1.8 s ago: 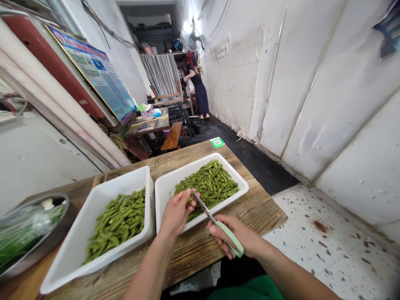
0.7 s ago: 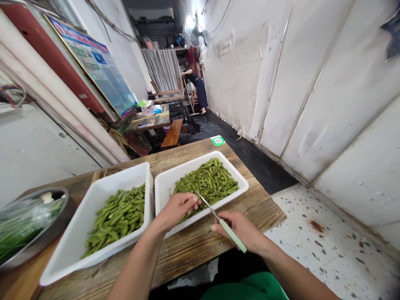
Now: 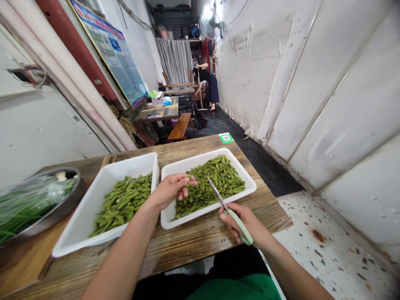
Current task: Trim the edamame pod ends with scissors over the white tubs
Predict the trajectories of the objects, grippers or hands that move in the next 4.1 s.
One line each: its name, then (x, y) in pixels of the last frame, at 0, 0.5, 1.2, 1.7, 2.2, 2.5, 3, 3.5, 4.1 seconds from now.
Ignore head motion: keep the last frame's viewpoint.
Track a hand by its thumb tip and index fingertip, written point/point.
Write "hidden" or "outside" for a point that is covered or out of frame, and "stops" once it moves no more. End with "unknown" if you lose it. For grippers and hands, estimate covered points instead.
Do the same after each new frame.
scissors with pale green handles: (229, 212) (227, 213) (231, 207) (232, 219) (226, 182) (227, 184) stops
green edamame pod: (191, 181) (120, 176) hidden hidden hidden hidden hidden hidden hidden
left hand: (192, 179)/(195, 180) (130, 179)/(128, 174) (176, 203)/(180, 199) (182, 227)/(184, 232) (190, 208)/(187, 212) (189, 204)/(191, 202) (186, 199)/(184, 198) (186, 203)/(188, 203) (184, 201)/(183, 200)
right hand: (221, 216)/(221, 216) (218, 218)/(219, 218) (221, 212)/(222, 202) (225, 227)/(225, 212) (220, 190)/(219, 188) (218, 190)/(218, 188) (215, 194)/(218, 192) (216, 194)/(218, 193) (215, 195)/(217, 189)

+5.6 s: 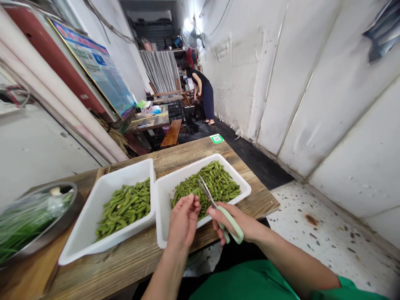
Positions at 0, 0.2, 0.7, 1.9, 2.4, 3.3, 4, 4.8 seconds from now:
scissors with pale green handles: (219, 210) (216, 214) (213, 212) (225, 212) (226, 216) (231, 207) (230, 209) (226, 208)
green edamame pod: (194, 200) (194, 200) (197, 193) (202, 198) (202, 199) hidden hidden hidden
left hand: (194, 196)/(193, 198) (194, 197)/(193, 199) (196, 197)/(196, 202) (206, 200)/(208, 198) (206, 202)/(210, 201) (186, 193)/(191, 188) (162, 195)/(164, 184) (200, 195)/(197, 183)
right hand: (209, 212)/(213, 221) (206, 218)/(209, 224) (203, 211)/(203, 222) (219, 221)/(218, 222) (221, 230)/(217, 217) (222, 212)/(222, 212) (222, 215)/(222, 215) (219, 212)/(218, 217)

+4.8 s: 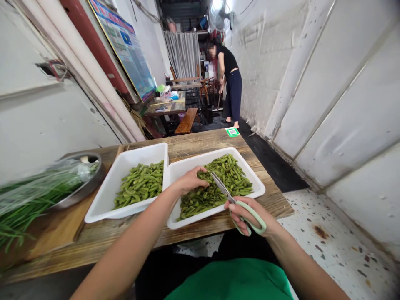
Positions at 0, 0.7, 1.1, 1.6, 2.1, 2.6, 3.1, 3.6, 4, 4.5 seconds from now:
scissors with pale green handles: (236, 203) (253, 196) (258, 192) (269, 187) (259, 193) (258, 195) stops
left hand: (209, 185)/(208, 173) (219, 180)/(230, 156) (210, 172)/(205, 169) (227, 179)/(220, 170) (219, 170)/(225, 162) (212, 206)/(216, 173) (202, 181)/(207, 158) (215, 199)/(210, 171) (208, 187)/(212, 169) (199, 214)/(202, 186)
right hand: (229, 205)/(226, 209) (243, 199)/(240, 195) (248, 194)/(247, 185) (260, 193)/(258, 178) (254, 198)/(252, 184) (253, 200)/(250, 184) stops

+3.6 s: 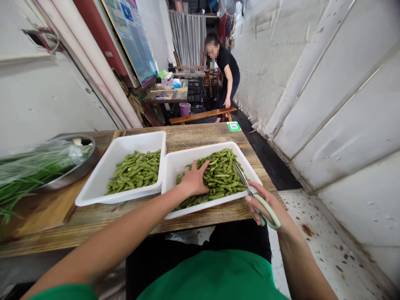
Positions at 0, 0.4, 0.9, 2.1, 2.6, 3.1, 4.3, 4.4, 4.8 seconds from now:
scissors with pale green handles: (254, 194) (254, 193) (254, 195) (252, 195) (255, 203) (236, 163) (211, 174) (212, 173) (214, 163)
green edamame pod: hidden hidden hidden (194, 172) (196, 165) (189, 163) (190, 169) (189, 169) (185, 166)
left hand: (210, 193)/(207, 164) (204, 180)/(209, 162) (193, 206)/(198, 179) (199, 177)/(198, 172) (201, 165)/(199, 162) (195, 163)/(195, 162) (197, 171)/(194, 173) (195, 169)/(192, 171) (189, 163)/(186, 162)
right hand: (247, 198)/(246, 183) (247, 197)/(246, 181) (247, 197)/(245, 182) (243, 199)/(245, 190) (246, 204)/(244, 190) (223, 171)/(222, 165) (208, 182)/(213, 179) (208, 179)/(213, 176) (208, 173)/(212, 163)

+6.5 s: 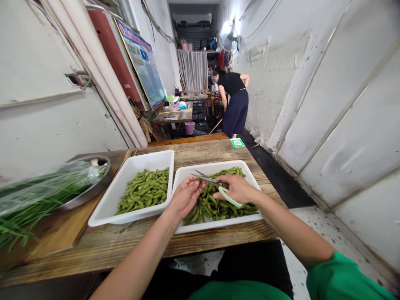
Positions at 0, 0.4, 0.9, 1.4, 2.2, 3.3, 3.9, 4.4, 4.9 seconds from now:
scissors with pale green handles: (218, 185) (220, 188) (225, 180) (224, 175) (224, 184) (221, 187) (226, 179) (223, 181) (222, 180)
green edamame pod: hidden hidden hidden (204, 175) (205, 182) (202, 183) hidden hidden hidden
left hand: (201, 183)/(197, 179) (204, 187)/(200, 183) (203, 190)/(202, 184) (209, 177)/(208, 177) (211, 183)/(209, 186) (202, 182)/(202, 180) (210, 184)/(209, 185) (210, 178)/(207, 178) (208, 178)/(209, 176)
right hand: (216, 196)/(215, 183) (217, 198)/(219, 189) (219, 188)/(224, 184) (220, 185)/(226, 174) (219, 193)/(225, 189) (218, 196)/(224, 191) (221, 186)/(226, 181) (220, 190)/(223, 182) (219, 191)/(222, 181)

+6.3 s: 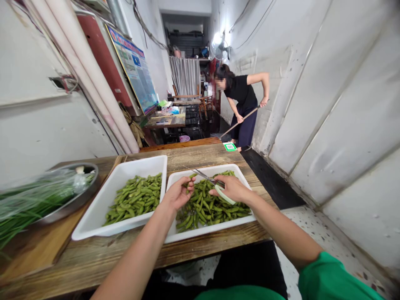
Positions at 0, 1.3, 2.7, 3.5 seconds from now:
scissors with pale green handles: (214, 184) (217, 185) (222, 211) (227, 208)
green edamame pod: (192, 177) (171, 185) hidden hidden
left hand: (191, 180)/(191, 178) (175, 190)/(177, 186) (201, 200)/(201, 195) (201, 201)/(196, 202)
right hand: (211, 192)/(214, 185) (213, 195)/(217, 189) (214, 221)/(226, 223) (220, 220)/(232, 221)

